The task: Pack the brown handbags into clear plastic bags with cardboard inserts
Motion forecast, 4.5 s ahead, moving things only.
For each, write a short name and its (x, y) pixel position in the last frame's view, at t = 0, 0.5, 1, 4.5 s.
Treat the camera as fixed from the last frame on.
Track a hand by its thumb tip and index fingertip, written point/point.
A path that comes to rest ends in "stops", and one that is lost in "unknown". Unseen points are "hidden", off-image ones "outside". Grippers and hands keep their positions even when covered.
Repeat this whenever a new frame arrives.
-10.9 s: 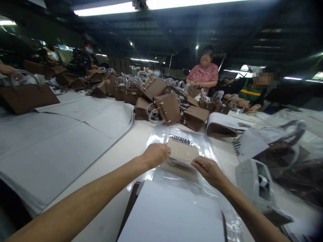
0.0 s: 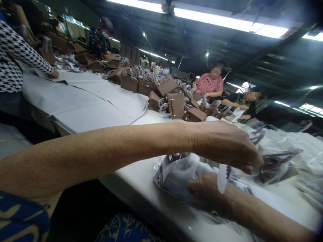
clear plastic bag with black logo: hidden (202, 181) (213, 162) (192, 174)
brown handbag in white wrapping: (187, 178) (192, 183) (212, 169) (185, 172)
right hand: (196, 202)/(197, 201) (212, 181)/(218, 188) (280, 184)/(274, 187) (242, 124)/(240, 121)

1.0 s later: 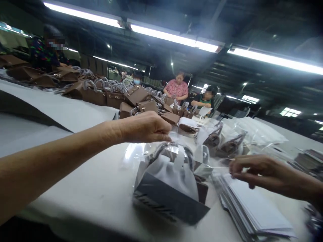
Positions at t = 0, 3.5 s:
clear plastic bag with black logo: (171, 178) (164, 190)
brown handbag in white wrapping: (171, 187) (157, 190)
right hand: (232, 175)/(230, 178) (196, 127)/(193, 126)

